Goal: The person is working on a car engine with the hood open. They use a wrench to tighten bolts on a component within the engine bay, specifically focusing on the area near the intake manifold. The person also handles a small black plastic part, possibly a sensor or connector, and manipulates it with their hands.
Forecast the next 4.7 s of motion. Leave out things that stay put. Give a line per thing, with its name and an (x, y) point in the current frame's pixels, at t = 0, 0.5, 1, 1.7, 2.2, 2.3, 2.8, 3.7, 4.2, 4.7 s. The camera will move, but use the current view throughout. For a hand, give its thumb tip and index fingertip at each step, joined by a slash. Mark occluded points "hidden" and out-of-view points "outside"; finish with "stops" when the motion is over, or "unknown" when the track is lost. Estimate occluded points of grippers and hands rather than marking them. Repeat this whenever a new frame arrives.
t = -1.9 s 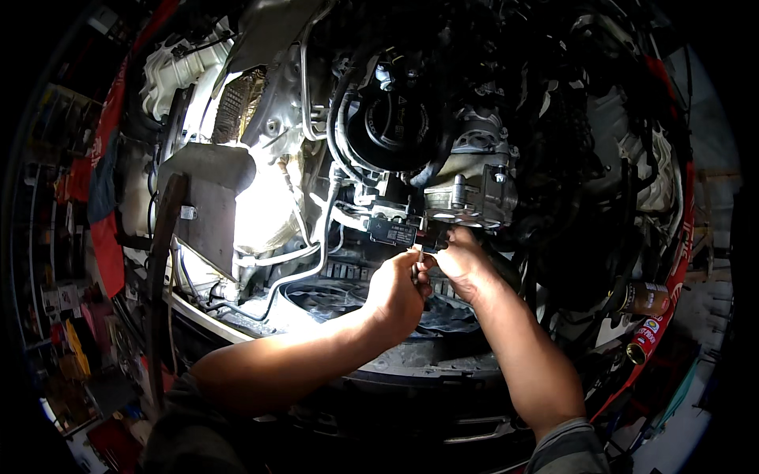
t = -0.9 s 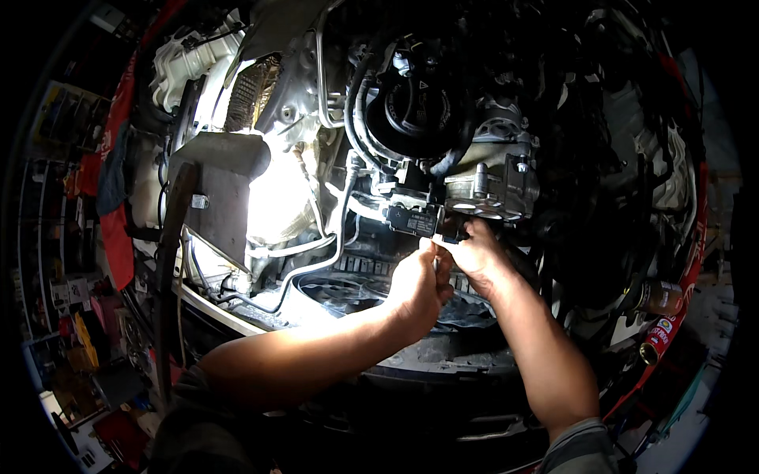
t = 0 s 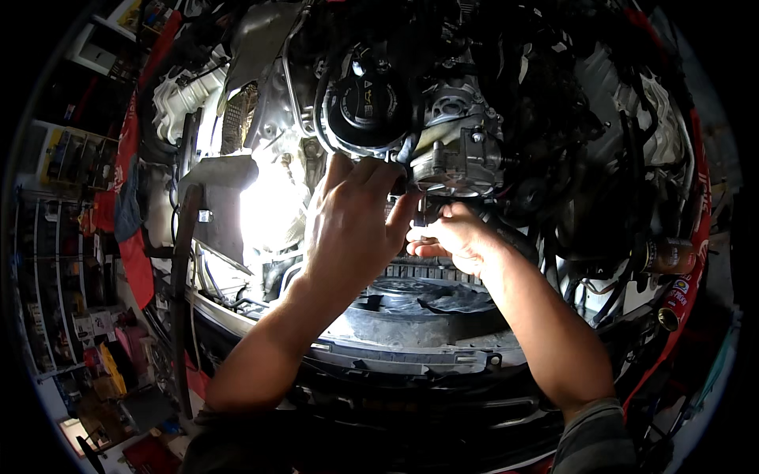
left hand: (407, 190)/(396, 176) (405, 190)/(395, 170) (410, 206)/(396, 183) (409, 208)/(398, 185) (396, 191)/(387, 173) (394, 189)/(384, 173) (396, 175)/(387, 169) (422, 192)/(399, 167) (427, 183)/(395, 167) (412, 222)/(388, 176)
right hand: (414, 225)/(411, 227) (416, 232)/(416, 235) (425, 227)/(422, 229) (426, 234)/(420, 230) (410, 222)/(409, 231) (409, 222)/(410, 236) (408, 222)/(410, 232) (411, 227)/(428, 238) (409, 223)/(425, 234) (412, 237)/(429, 253)

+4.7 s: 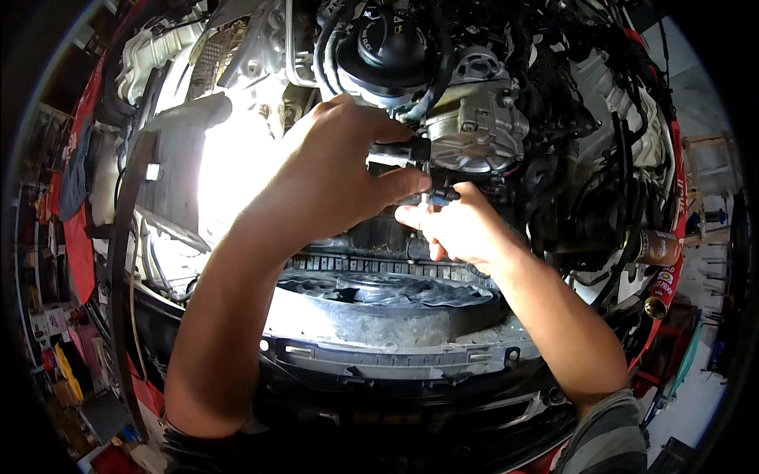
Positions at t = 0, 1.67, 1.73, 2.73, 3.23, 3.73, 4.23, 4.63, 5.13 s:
silver socket extension driver: (425, 204) (422, 214) (422, 217) (335, 224) hidden hidden hidden hidden hidden
chrome ratchet wrench: hidden hidden hidden hidden hidden hidden (598, 413) (567, 392) (371, 246)
left hand: (422, 188)/(392, 133) (418, 155)/(408, 128) (413, 148)/(406, 123) (349, 247)/(351, 252) (339, 203)/(346, 202) (342, 206)/(346, 204) (320, 191)/(325, 191) (361, 184)/(361, 189) (320, 197)/(327, 197)
right hand: (404, 214)/(422, 234) (403, 220)/(409, 241) (402, 222)/(407, 245) (339, 199)/(329, 212) (344, 192)/(335, 198) (353, 195)/(339, 195) (619, 299)/(607, 275) (563, 401)/(574, 382) (354, 256)/(381, 238)

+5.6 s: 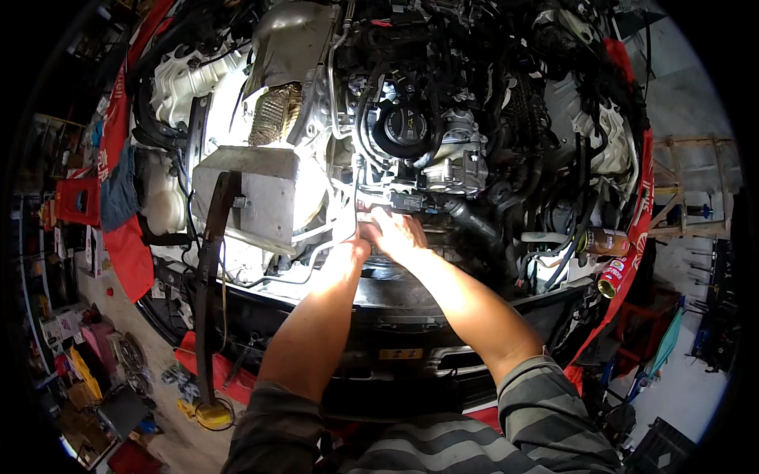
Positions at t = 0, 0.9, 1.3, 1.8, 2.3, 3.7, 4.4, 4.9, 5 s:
chrome ratchet wrench: (385, 222) (424, 226) (432, 224) (443, 222) (435, 226) (556, 360) stops
left hand: (346, 206)/(356, 207) (344, 196)/(352, 193) (358, 202)/(369, 200) (373, 201)/(388, 201) (358, 201)/(370, 201) (364, 200)/(369, 203) (350, 205)/(359, 215) (347, 207)/(360, 206) (350, 202)/(365, 202)
right hand: (368, 228)/(373, 215) (369, 222)/(375, 221) (385, 226)/(389, 215) (402, 219)/(400, 208) (382, 218)/(384, 213) (519, 309)/(523, 298) (370, 209)/(358, 212) (356, 206)/(354, 202) (362, 203)/(361, 198)

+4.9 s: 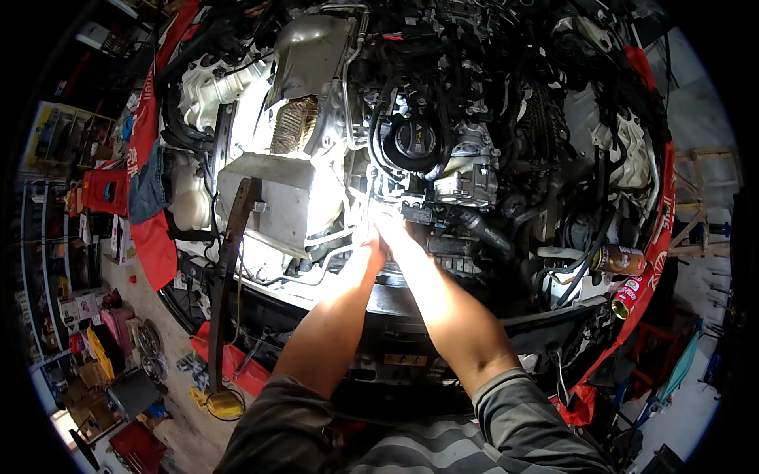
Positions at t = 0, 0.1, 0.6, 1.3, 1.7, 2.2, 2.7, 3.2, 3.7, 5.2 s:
left hand: (365, 212)/(379, 211) (368, 206)/(383, 207) (366, 211)/(379, 210) (365, 215)/(380, 216) (367, 208)/(384, 210) (358, 210)/(374, 211) (360, 209)/(375, 209) (369, 207)/(384, 208) (365, 208)/(381, 209) (437, 221)/(417, 183)
right hand: (374, 211)/(372, 207) (379, 208)/(379, 203) (372, 211)/(376, 207) (371, 211)/(370, 213) (378, 211)/(382, 206) (366, 209)/(371, 207) (374, 209)/(377, 203) (375, 210)/(380, 206) (373, 211)/(373, 211) (418, 231)/(416, 232)

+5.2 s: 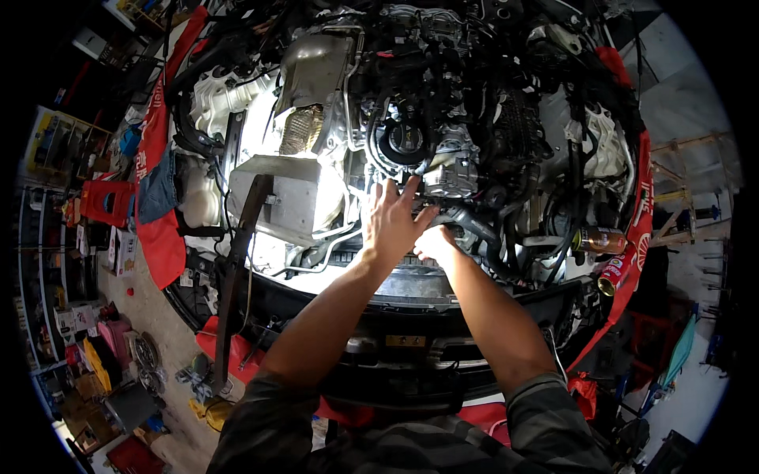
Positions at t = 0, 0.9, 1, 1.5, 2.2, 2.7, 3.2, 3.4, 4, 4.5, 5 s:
silver socket extension driver: hidden (479, 232) (496, 226) (462, 437) (448, 450) (453, 296) (453, 207) hidden hidden hidden hidden
left hand: (436, 210)/(418, 178) (432, 216)/(422, 190) (424, 212)/(418, 188) (447, 453)/(479, 419) (461, 441)/(479, 425) (457, 278)/(463, 268) (425, 202)/(429, 196) (427, 205)/(427, 201) (440, 198)/(434, 198) (435, 200)/(430, 192) (431, 200)/(426, 187)
right hand: (419, 230)/(417, 232) (472, 234)/(467, 238) (486, 238)/(479, 242) (450, 457)/(442, 454) (438, 455)/(426, 450) (469, 272)/(443, 287) (456, 209)/(457, 231) (445, 201)/(452, 214) (438, 197)/(438, 208) (431, 216)/(436, 209) (423, 209)/(425, 207)

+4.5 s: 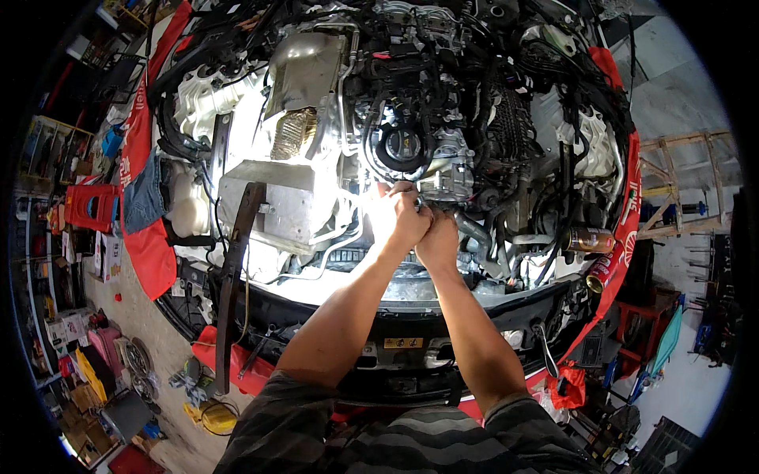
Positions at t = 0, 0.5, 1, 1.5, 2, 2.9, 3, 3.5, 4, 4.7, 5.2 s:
left hand: (425, 206)/(420, 197) (422, 206)/(415, 192) (418, 202)/(415, 197) (424, 201)/(418, 189) (426, 205)/(426, 193) (427, 209)/(424, 185) (428, 207)/(424, 185) (420, 205)/(418, 205) (409, 199)/(409, 197) (412, 193)/(409, 193) (411, 194)/(407, 188)
right hand: (422, 221)/(426, 214) (414, 215)/(416, 212) (413, 220)/(419, 197) (423, 235)/(426, 220) (430, 231)/(429, 217) (421, 226)/(424, 211) (419, 226)/(425, 209) (426, 223)/(430, 209) (410, 221)/(416, 222) (414, 219)/(418, 224) (413, 215)/(409, 221)

